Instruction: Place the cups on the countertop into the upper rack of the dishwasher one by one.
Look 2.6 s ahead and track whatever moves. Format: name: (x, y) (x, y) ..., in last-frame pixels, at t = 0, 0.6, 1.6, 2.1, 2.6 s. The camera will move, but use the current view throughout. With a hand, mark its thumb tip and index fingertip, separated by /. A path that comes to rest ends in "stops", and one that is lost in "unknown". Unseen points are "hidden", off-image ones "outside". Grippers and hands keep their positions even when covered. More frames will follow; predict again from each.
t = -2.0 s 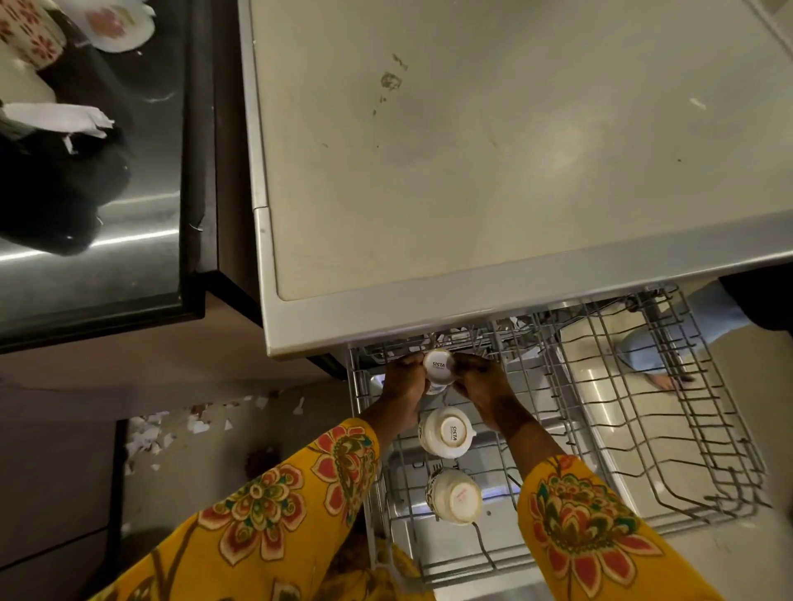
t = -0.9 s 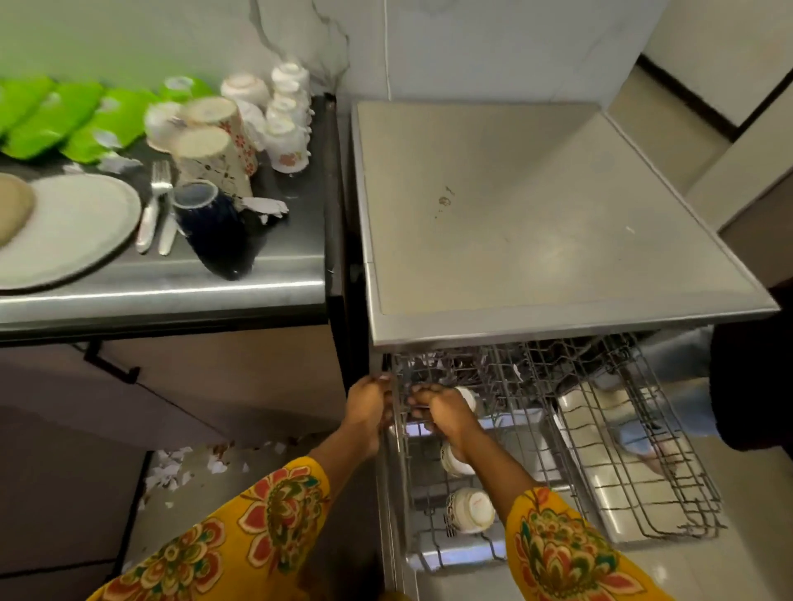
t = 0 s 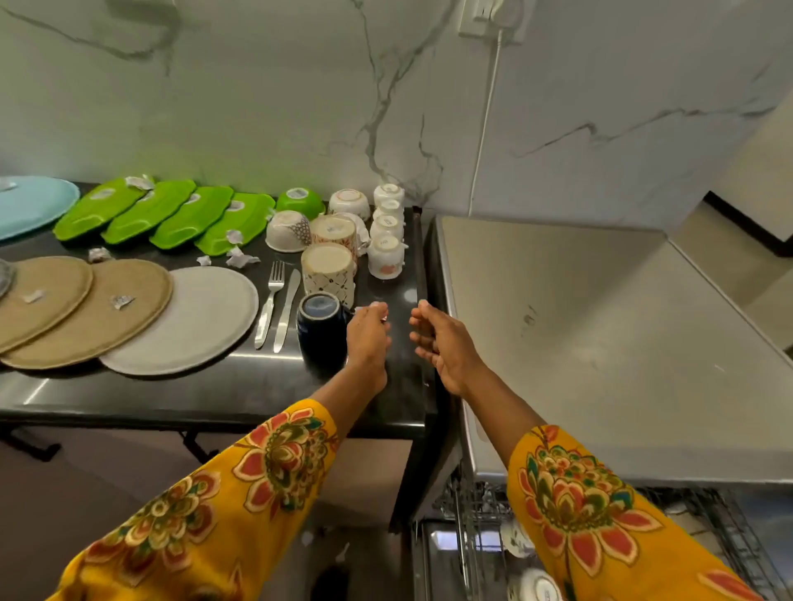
white teacup with pink flower: (385, 255) (389, 252) (426, 306) (518, 418) (581, 544)
left hand: (384, 308)/(392, 308) (378, 236)/(386, 245) (407, 292)/(407, 298) (494, 414)/(491, 413) (578, 543)/(586, 540)
right hand: (419, 305)/(405, 318) (399, 232)/(395, 238) (446, 290)/(426, 296) (585, 419)/(546, 428) (642, 569)/(621, 553)

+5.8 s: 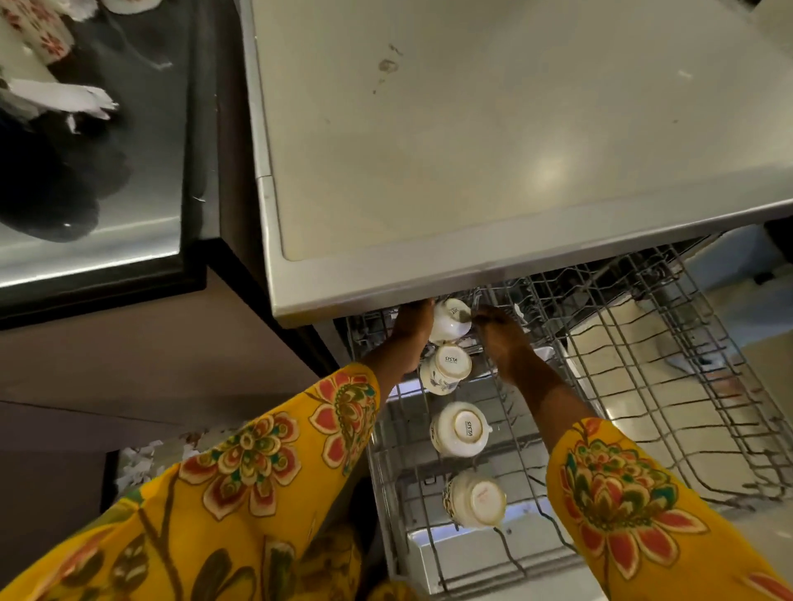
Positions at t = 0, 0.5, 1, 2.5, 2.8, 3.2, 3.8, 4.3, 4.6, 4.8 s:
white teacup with pink flower: (450, 318) (436, 321) stops
white teacup with gold-ringed base: (130, 5) (130, 5) (130, 5) (130, 5) (130, 5) (130, 5) outside (175, 54) (219, 85) (283, 161)
right hand: (469, 321)/(464, 316) (447, 308)/(448, 308) (451, 316)/(445, 318) (97, 305)/(85, 356) (16, 67)/(41, 138) outside outside outside outside/(177, 49) (263, 86)/(241, 95)

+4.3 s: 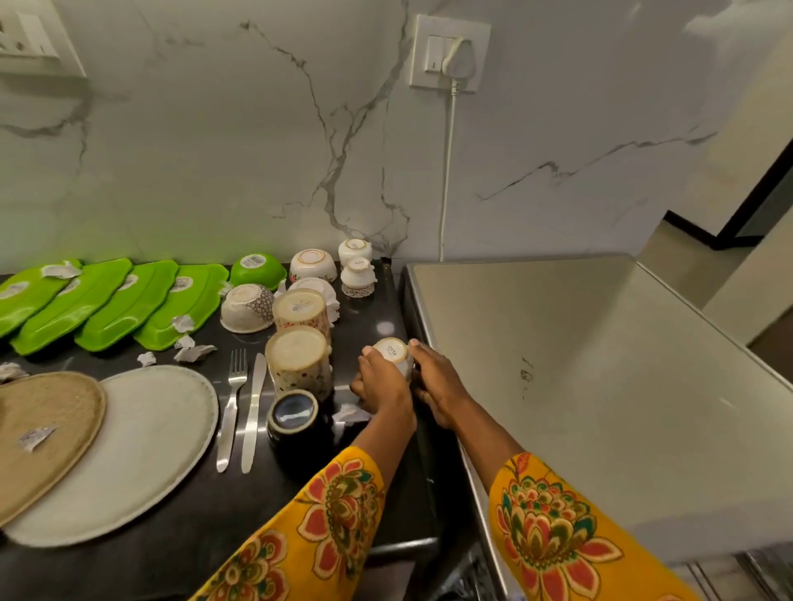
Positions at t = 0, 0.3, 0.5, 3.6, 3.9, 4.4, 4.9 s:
white teacup with gold-ringed base: (393, 357) (456, 415) (519, 490) (523, 520) stops
left hand: (362, 348)/(365, 360) (426, 414)/(432, 417) (481, 491)/(502, 490) (524, 547)/(536, 546) (541, 588)/(555, 600) outside outside
right hand: (408, 343)/(394, 349) (496, 415)/(471, 425) (572, 503)/(544, 491) (590, 539)/(578, 540) (622, 578)/(595, 590) outside outside

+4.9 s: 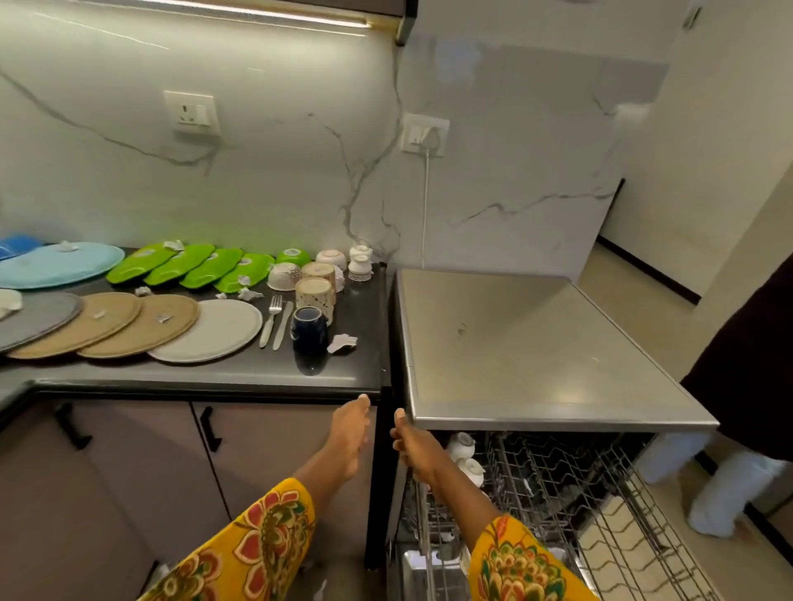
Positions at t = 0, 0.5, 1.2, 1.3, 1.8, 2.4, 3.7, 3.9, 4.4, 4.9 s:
dark blue mug: (310, 331) (310, 331) (312, 331) (313, 331) (331, 347) (443, 422) (569, 596) (566, 597) (562, 598) (558, 597)
left hand: (366, 399)/(376, 406) (311, 352)/(321, 355) (296, 306)/(314, 312) (296, 308)/(313, 313) (311, 326)/(322, 330) (425, 398)/(446, 407) (540, 555)/(559, 584) (540, 557)/(559, 586) (538, 558)/(556, 593) (532, 552)/(543, 586)
right hand: (396, 408)/(385, 437) (361, 357)/(351, 378) (316, 307)/(326, 314) (316, 308)/(326, 314) (335, 319)/(329, 330) (466, 387)/(443, 408) (591, 582)/(580, 588) (587, 583)/(576, 589) (589, 581)/(573, 592) (590, 586)/outside

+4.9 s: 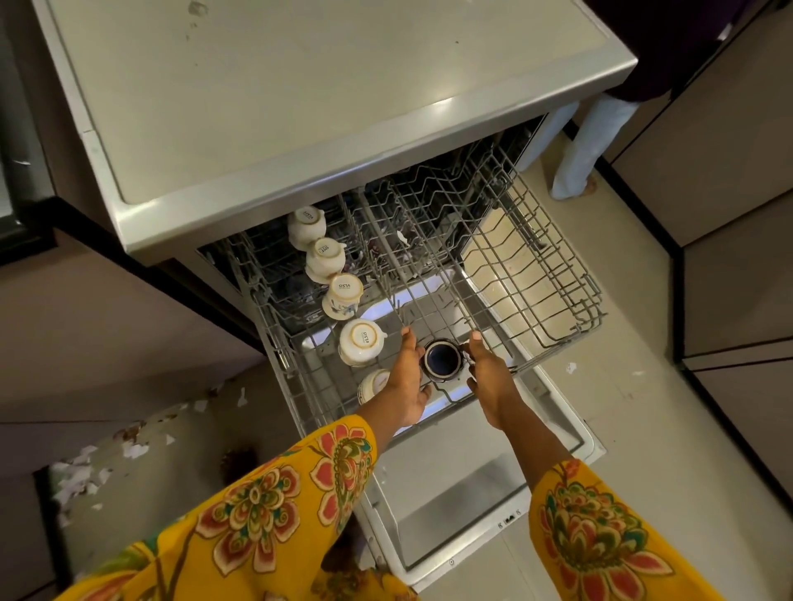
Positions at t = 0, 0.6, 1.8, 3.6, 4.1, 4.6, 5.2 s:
white teacup with patterned rim: outside outside outside outside outside (1, 87) (389, 259)
left hand: (410, 326)/(429, 344) (298, 331)/(337, 328) outside outside outside outside/(5, 57) (356, 204)/(395, 241)
right hand: (476, 331)/(461, 344) (391, 329)/(370, 356) outside outside outside (3, 53)/outside (422, 233)/(402, 233)

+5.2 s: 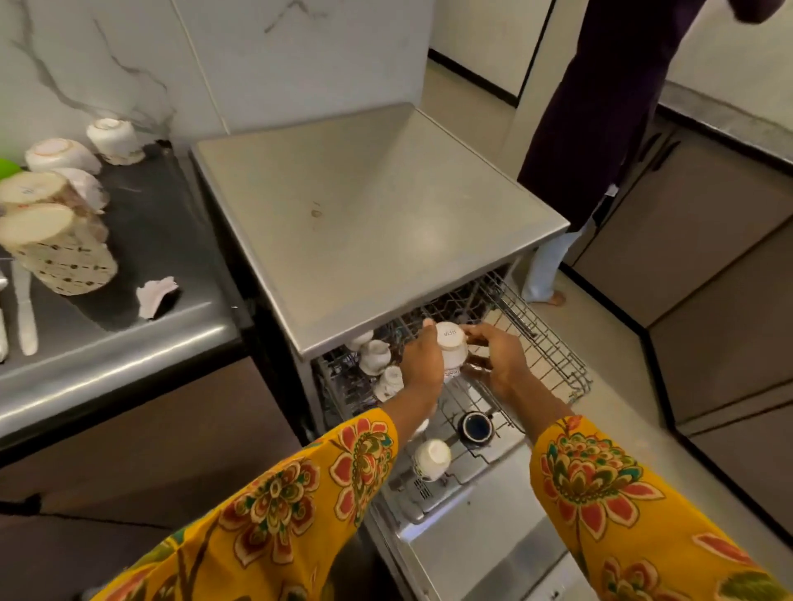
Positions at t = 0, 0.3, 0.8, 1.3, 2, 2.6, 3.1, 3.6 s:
white teacup with patterned rim: (450, 348) (462, 366) (454, 380) (451, 390) (447, 395) (447, 395) hidden hidden
left hand: (431, 318)/(450, 337) (443, 337)/(457, 360) (436, 354)/(444, 368) (430, 366)/(450, 384) (408, 363)/(427, 376) (247, 391)/(278, 389) (44, 352)/(104, 340) (37, 196)/(83, 204)
right hand: (468, 331)/(456, 332) (477, 356)/(468, 355) (463, 368)/(457, 370) (456, 377)/(453, 382) (451, 364)/(448, 377) (301, 384)/(298, 402) (151, 314)/(135, 352) (137, 186)/(145, 204)

